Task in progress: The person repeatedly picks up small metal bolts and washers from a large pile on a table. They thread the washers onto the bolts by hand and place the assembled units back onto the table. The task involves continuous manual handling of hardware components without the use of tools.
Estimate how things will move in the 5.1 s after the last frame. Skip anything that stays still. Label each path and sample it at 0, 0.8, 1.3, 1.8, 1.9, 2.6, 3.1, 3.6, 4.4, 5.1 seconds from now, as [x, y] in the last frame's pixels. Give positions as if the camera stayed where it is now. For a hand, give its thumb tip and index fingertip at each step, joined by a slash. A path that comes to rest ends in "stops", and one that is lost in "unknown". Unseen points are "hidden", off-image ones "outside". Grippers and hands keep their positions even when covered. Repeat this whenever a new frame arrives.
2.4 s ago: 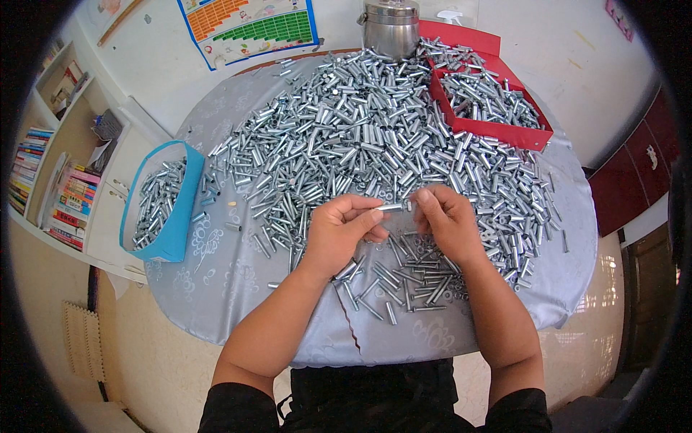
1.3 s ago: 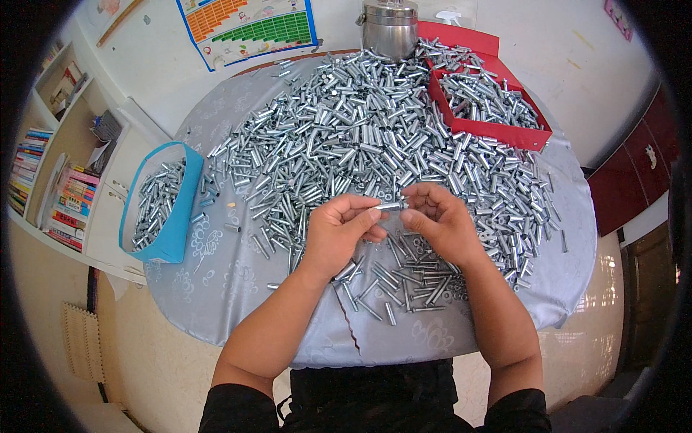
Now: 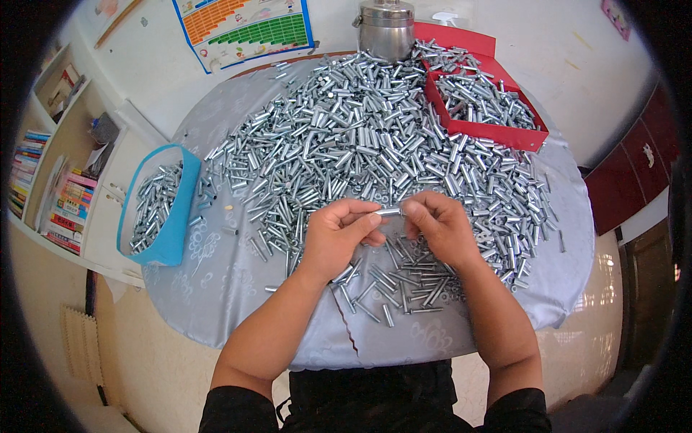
silver sleeve anchor bolt with nut: [388, 212] [385, 212] [425, 180] [459, 153] [456, 156] [455, 156] hidden hidden hidden hidden
silver threaded bolt: hidden hidden hidden hidden hidden hidden [282, 172] [322, 190] [320, 191] [346, 194]
silver metal sleeve: hidden hidden hidden hidden hidden hidden hidden [350, 213] [350, 213] [381, 205]
left hand: [374, 217]/[377, 207] [371, 217]/[375, 207] [345, 199]/[345, 185] [318, 185]/[318, 175] [314, 184]/[314, 177] [351, 218]/[356, 209] [288, 174]/[282, 165] [311, 181]/[308, 170] [308, 181]/[306, 170] [332, 193]/[333, 185]
right hand: [406, 214]/[405, 217] [403, 213]/[400, 212] [416, 216]/[413, 216] [471, 164]/[456, 168] [468, 166]/[455, 172] [454, 172]/[445, 180] [394, 229]/[384, 210] [365, 240]/[368, 224] [362, 235]/[362, 215] [404, 210]/[394, 187]

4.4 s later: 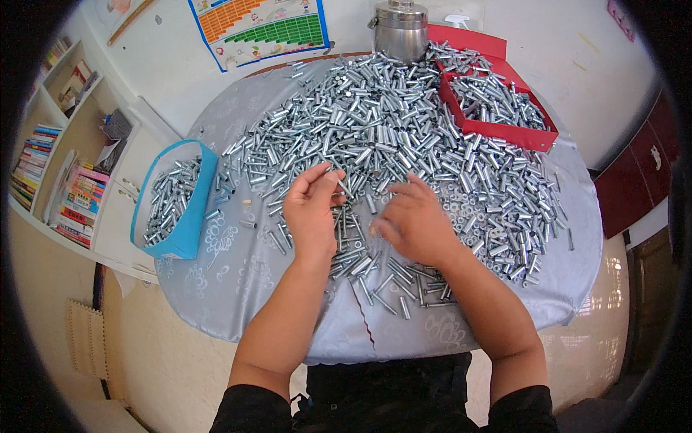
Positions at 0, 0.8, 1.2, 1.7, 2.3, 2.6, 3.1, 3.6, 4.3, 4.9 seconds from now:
silver threaded bolt: [342, 185] [367, 188] [383, 196] [387, 199] [383, 193] [373, 187] [378, 190] [381, 192] [396, 203] [395, 202]
silver metal sleeve: [371, 204] [402, 197] [420, 194] [405, 199] [393, 192] [381, 184] [386, 188] [389, 190] [404, 203] [403, 202]
left hand: [330, 175]/[328, 165] [353, 187]/[355, 179] [368, 196]/[370, 188] [376, 200]/[380, 191] [379, 199]/[381, 189] [367, 192]/[370, 183] [372, 193]/[374, 186] [376, 197]/[378, 189] [389, 206]/[393, 198] [387, 206]/[392, 197]
right hand: [382, 229]/[382, 210] [423, 204]/[414, 183] [428, 195]/[427, 188] [418, 207]/[415, 196] [427, 202]/[428, 196] [432, 224]/[430, 215] [419, 240]/[424, 235] [430, 204]/[428, 206] [430, 199]/[422, 200] [428, 203]/[418, 199]

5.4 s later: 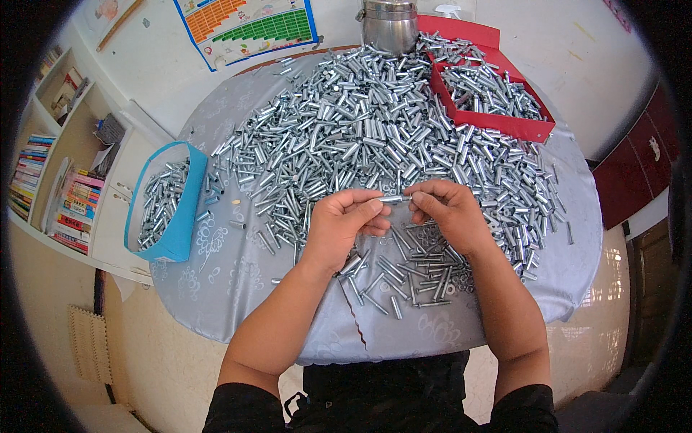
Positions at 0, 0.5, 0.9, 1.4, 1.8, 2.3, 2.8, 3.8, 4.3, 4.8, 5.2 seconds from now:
silver threaded bolt: [384, 199] [383, 199] [376, 193] [377, 194] [381, 196] [381, 198] [382, 198] [382, 199] [371, 189] [361, 182] [362, 182]
silver metal sleeve: [391, 199] [391, 199] [383, 192] [385, 193] [388, 196] [389, 197] [390, 197] [390, 198] [378, 187] [367, 179] [368, 180]
left hand: [375, 203]/[381, 195] [375, 203]/[381, 195] [368, 197]/[372, 190] [369, 198]/[374, 191] [372, 200]/[376, 192] [374, 202]/[380, 194] [373, 201]/[379, 194] [373, 201]/[380, 195] [362, 193]/[366, 187] [352, 188]/[356, 180] [353, 189]/[356, 181]
right hand: [416, 197]/[407, 195] [415, 201]/[408, 194] [411, 217]/[412, 208] [408, 229]/[410, 222] [415, 200]/[415, 194] [415, 201]/[413, 192] [416, 197]/[410, 192] [416, 199]/[411, 192] [439, 191]/[438, 184] [413, 216]/[399, 206] [409, 225]/[408, 215]

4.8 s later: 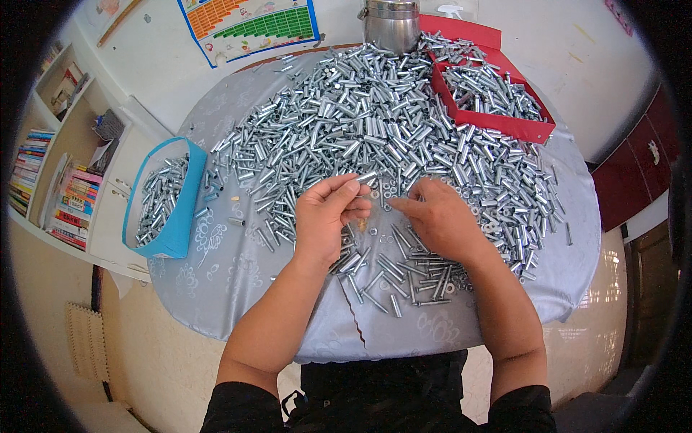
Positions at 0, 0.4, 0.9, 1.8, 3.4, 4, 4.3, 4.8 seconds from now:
silver threaded bolt: [361, 180] [362, 180] [376, 190] [386, 198] stops
silver metal sleeve: [368, 176] [369, 178] [384, 189] [393, 197] stops
left hand: [352, 185]/[356, 177] [353, 187]/[357, 178] [367, 194]/[371, 187] [378, 202]/[383, 192] unknown
right hand: [413, 215]/[399, 204] [409, 224]/[408, 213] [416, 193]/[414, 184] [415, 197]/[414, 201] [411, 202]/[411, 197] stops

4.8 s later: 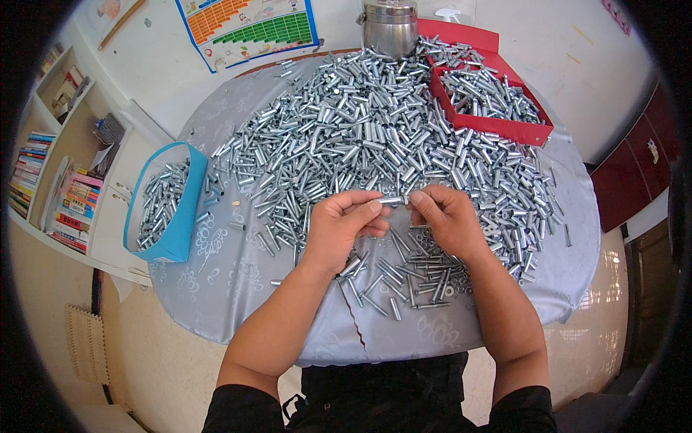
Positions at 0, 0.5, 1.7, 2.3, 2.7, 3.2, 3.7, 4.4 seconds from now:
silver threaded bolt: [384, 200] [384, 201] [387, 203] [458, 155] [462, 147] hidden hidden hidden
silver metal sleeve: [393, 200] [391, 199] [394, 202] [461, 150] [464, 142] hidden hidden hidden
left hand: [375, 204]/[380, 195] [374, 204]/[380, 195] [378, 208]/[383, 198] [346, 189]/[349, 178] [342, 186]/[345, 175] [343, 187]/[347, 179] [346, 189]/[350, 180] [376, 207]/[380, 201]
right hand: [410, 204]/[409, 201] [407, 209]/[406, 202] [409, 204]/[404, 200] [463, 163]/[450, 163] [478, 153]/[463, 155] [438, 203]/[437, 198] [423, 223]/[423, 215] [419, 195]/[414, 190]

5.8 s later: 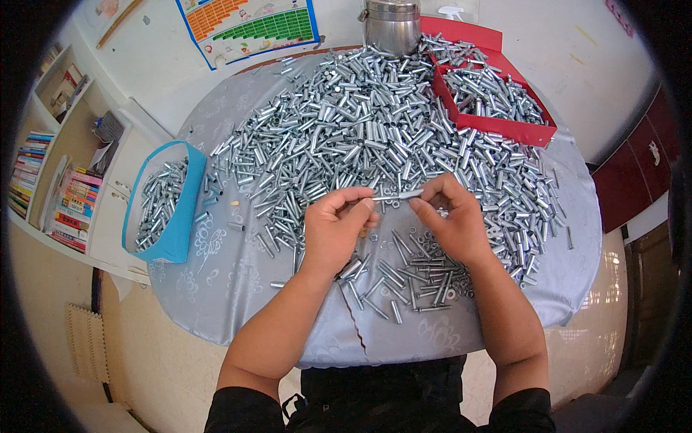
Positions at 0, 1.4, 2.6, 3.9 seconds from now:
silver threaded bolt: [383, 198] [385, 201] [357, 185] [380, 198]
silver metal sleeve: [410, 194] [393, 200] [365, 182] [388, 196]
left hand: [369, 203]/[372, 193] [376, 206]/[381, 194] [349, 191]/[352, 181] [372, 203]/[377, 193]
right hand: [416, 206]/[426, 202] [421, 204]/[420, 195] [390, 289]/[396, 284] [423, 227]/[419, 217]

